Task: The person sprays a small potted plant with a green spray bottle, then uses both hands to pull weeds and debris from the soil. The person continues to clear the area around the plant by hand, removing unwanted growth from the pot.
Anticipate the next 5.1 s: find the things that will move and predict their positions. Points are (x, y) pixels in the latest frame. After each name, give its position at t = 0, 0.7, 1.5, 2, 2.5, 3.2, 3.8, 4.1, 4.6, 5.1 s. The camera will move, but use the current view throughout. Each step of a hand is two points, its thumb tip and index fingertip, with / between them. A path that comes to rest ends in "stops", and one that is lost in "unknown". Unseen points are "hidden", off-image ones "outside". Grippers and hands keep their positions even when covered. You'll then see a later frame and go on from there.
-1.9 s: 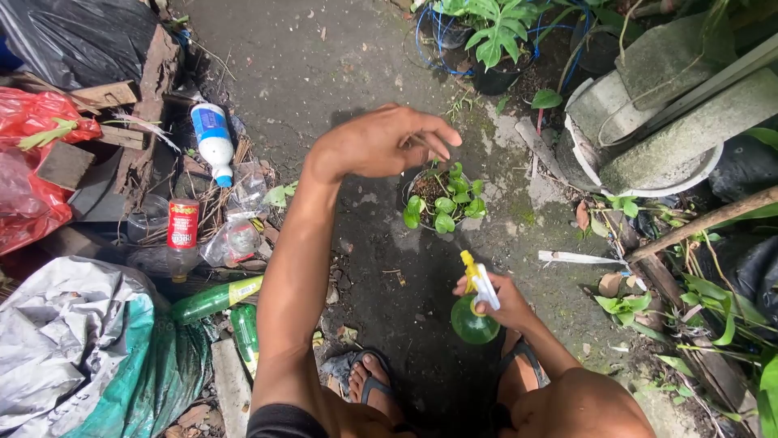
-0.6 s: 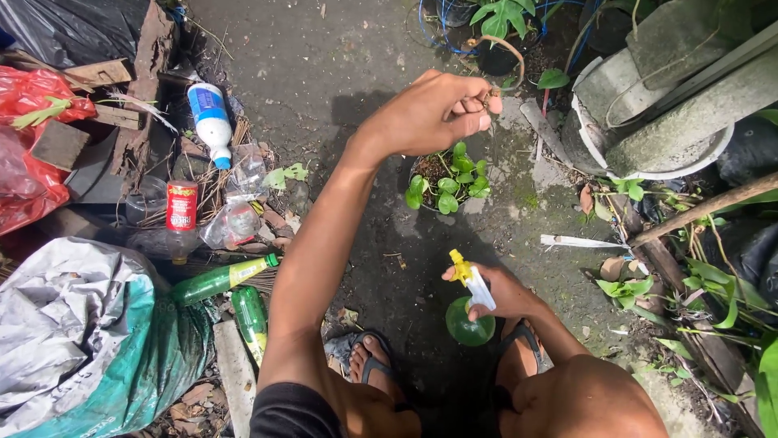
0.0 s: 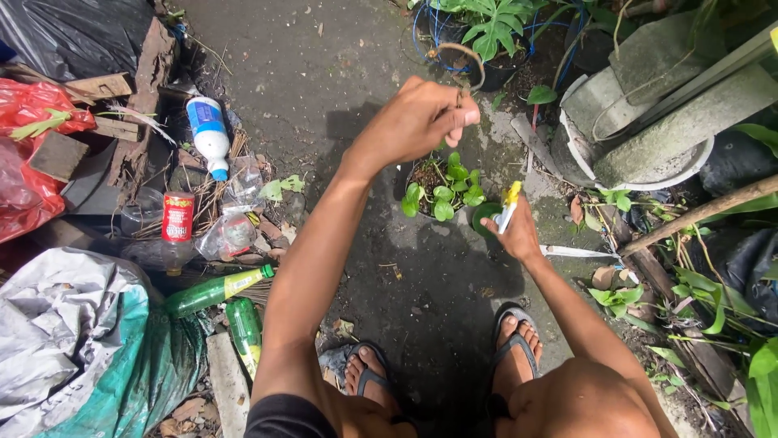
green spray bottle with yellow nozzle: (494, 215) (497, 221) (500, 219) (500, 219) (500, 219) (490, 231) (490, 261) (488, 266) (480, 254) (478, 240)
wire pot hanger with brown hook: (462, 75) (495, 130) (514, 127) (532, 142) (540, 147) (533, 146) (499, 145) (491, 146) (493, 148) (500, 151)
left hand: (478, 118)/(473, 127) (478, 150)/(460, 169) (389, 185)/(381, 173) (397, 184)/(396, 175) (387, 182)/(390, 177) (383, 165)/(381, 173) (454, 186)/(462, 171) (458, 195)/(457, 185) (451, 200)/(453, 194) (467, 198)/(455, 197)
right hand: (482, 224)/(507, 195) (509, 239)/(523, 229) (470, 205)/(466, 181) (473, 195)/(477, 195) (553, 207)/(555, 192) (492, 251)/(506, 218) (489, 268)/(493, 245) (484, 286)/(488, 257) (474, 272)/(479, 239) (481, 260)/(489, 231)

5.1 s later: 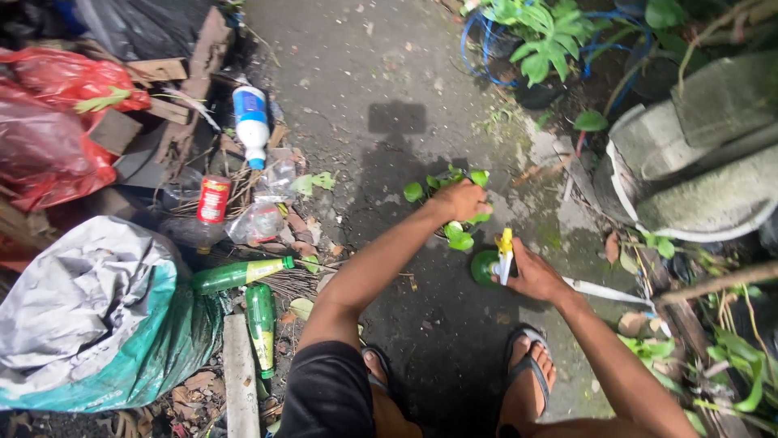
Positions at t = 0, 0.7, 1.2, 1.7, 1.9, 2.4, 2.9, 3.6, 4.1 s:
green spray bottle with yellow nozzle: (492, 263) (488, 264) (487, 266) (489, 268) (488, 267) (500, 221) stops
wire pot hanger with brown hook: (530, 173) (530, 165) (524, 169) (526, 169) (531, 166) (538, 175) (545, 172) (566, 180) (572, 182)
left hand: (489, 217)/(477, 214) (486, 217)/(482, 211) (485, 211)/(479, 209) (484, 209)/(479, 210) (483, 200)/(479, 204) (420, 213)/(419, 213) (434, 228)/(455, 218) (432, 223)/(442, 211) (428, 228)/(436, 216)
right hand: (494, 283)/(506, 254) (488, 280)/(499, 250) (485, 281)/(499, 252) (489, 281)/(504, 252) (492, 278)/(505, 247) (496, 274)/(507, 273) (463, 237)/(465, 227) (468, 234)/(464, 226) (446, 226)/(445, 221)

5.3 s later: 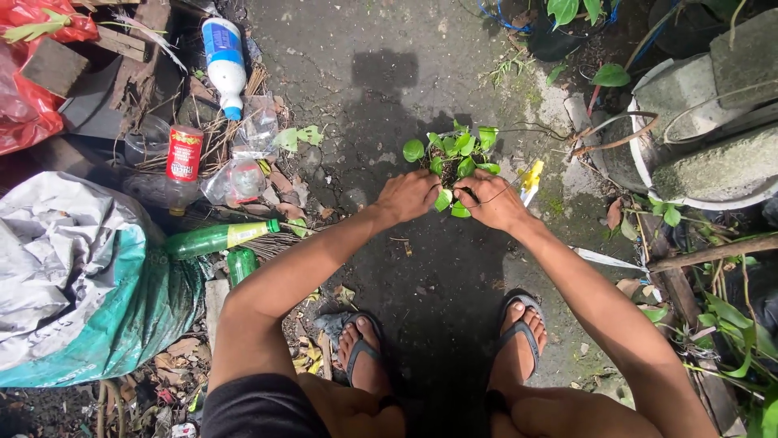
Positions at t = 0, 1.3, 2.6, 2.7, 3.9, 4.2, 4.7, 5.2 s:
left hand: (436, 192)/(431, 194) (436, 187)/(437, 183) (443, 170)/(447, 152) (441, 179)/(451, 163) (445, 172)/(442, 175) (442, 176)/(435, 178) (440, 177)/(433, 177) (439, 168)/(442, 163)
right hand: (460, 194)/(457, 190) (459, 199)/(446, 187) (463, 185)/(474, 177) (468, 175)/(474, 160) (461, 189)/(464, 184) (467, 177)/(465, 167) (468, 177)/(465, 167) (462, 183)/(462, 174)

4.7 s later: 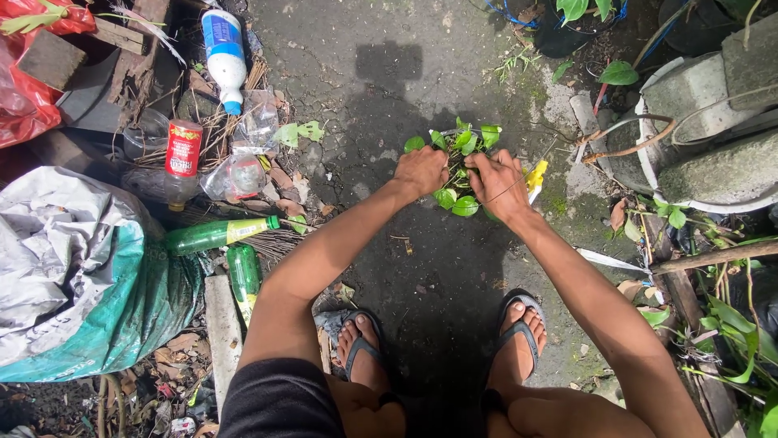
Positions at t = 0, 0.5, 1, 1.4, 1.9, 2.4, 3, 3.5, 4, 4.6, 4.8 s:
left hand: (445, 175)/(437, 174) (444, 166)/(446, 160) (445, 166)/(444, 162) (457, 173)/(450, 160) (450, 174)/(448, 174) (451, 174)/(447, 177) stops

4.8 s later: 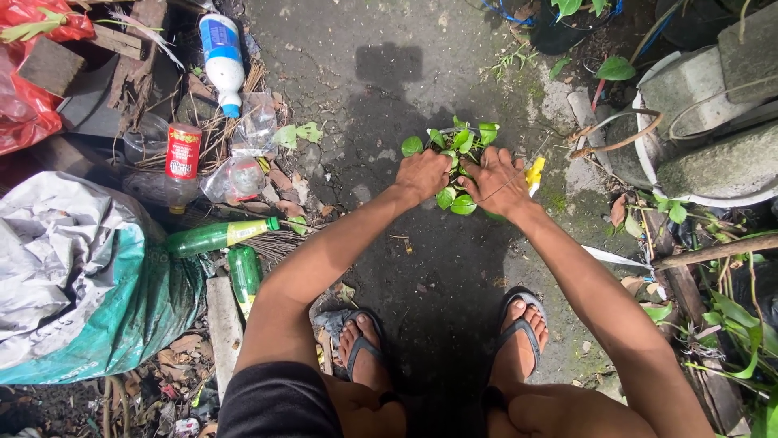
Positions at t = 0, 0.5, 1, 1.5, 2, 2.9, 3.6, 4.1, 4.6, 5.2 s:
wire pot hanger with brown hook: (585, 142) (584, 148) (585, 137) (590, 126) (579, 146) (580, 147) (596, 150) (606, 155) (608, 158) (607, 133)
left hand: (444, 178)/(441, 181) (445, 176)/(441, 178) (444, 174)/(446, 162) (445, 167)/(452, 154) (443, 171)/(443, 171) (441, 168)/(431, 170) (455, 152)/(446, 164) (458, 154)/(449, 169) (460, 179)/(466, 179) (456, 182)/(461, 186)
right hand: (464, 182)/(464, 168) (461, 184)/(464, 174) (464, 175)/(467, 163) (470, 168)/(470, 158) (466, 172)/(462, 147) (465, 158)/(470, 153) (474, 170)/(478, 167) (481, 167)/(479, 167) (481, 172)/(481, 168) (482, 167)/(482, 173)

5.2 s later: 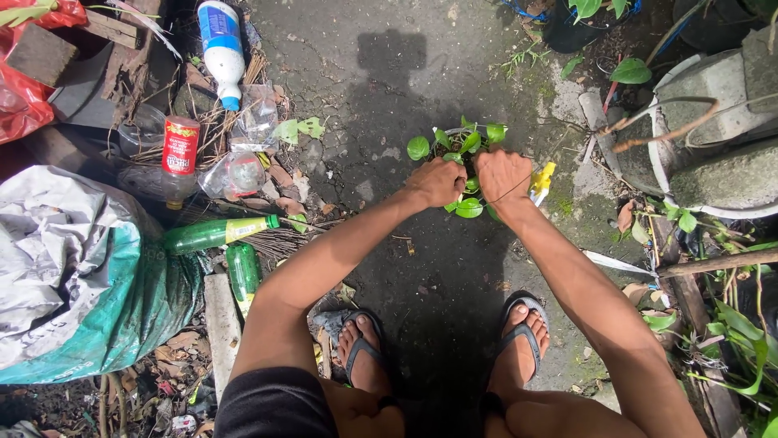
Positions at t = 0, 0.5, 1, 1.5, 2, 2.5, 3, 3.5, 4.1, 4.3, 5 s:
wire pot hanger with brown hook: (621, 137) (614, 163) (615, 157) (637, 147) (631, 161) (628, 161) (628, 158) (621, 157) stops
left hand: (462, 182)/(467, 186) (461, 188)/(459, 196) (463, 185)/(471, 176) (464, 192)/(470, 186) (465, 194)/(472, 185) (463, 197)/(472, 187) (462, 193)/(470, 188) (472, 182)/(474, 173) (476, 177)/(477, 176) (479, 180)/(475, 180) (479, 169)/(480, 167)
right hand: (489, 167)/(489, 174) (487, 167)/(485, 177) (481, 163)/(483, 160) (485, 162)/(488, 159) (486, 162)/(489, 158) (489, 163)/(492, 160) (489, 159)/(492, 160) (486, 164)/(493, 161) (484, 167)/(489, 162) (489, 161)/(496, 151) (488, 154)/(495, 144)

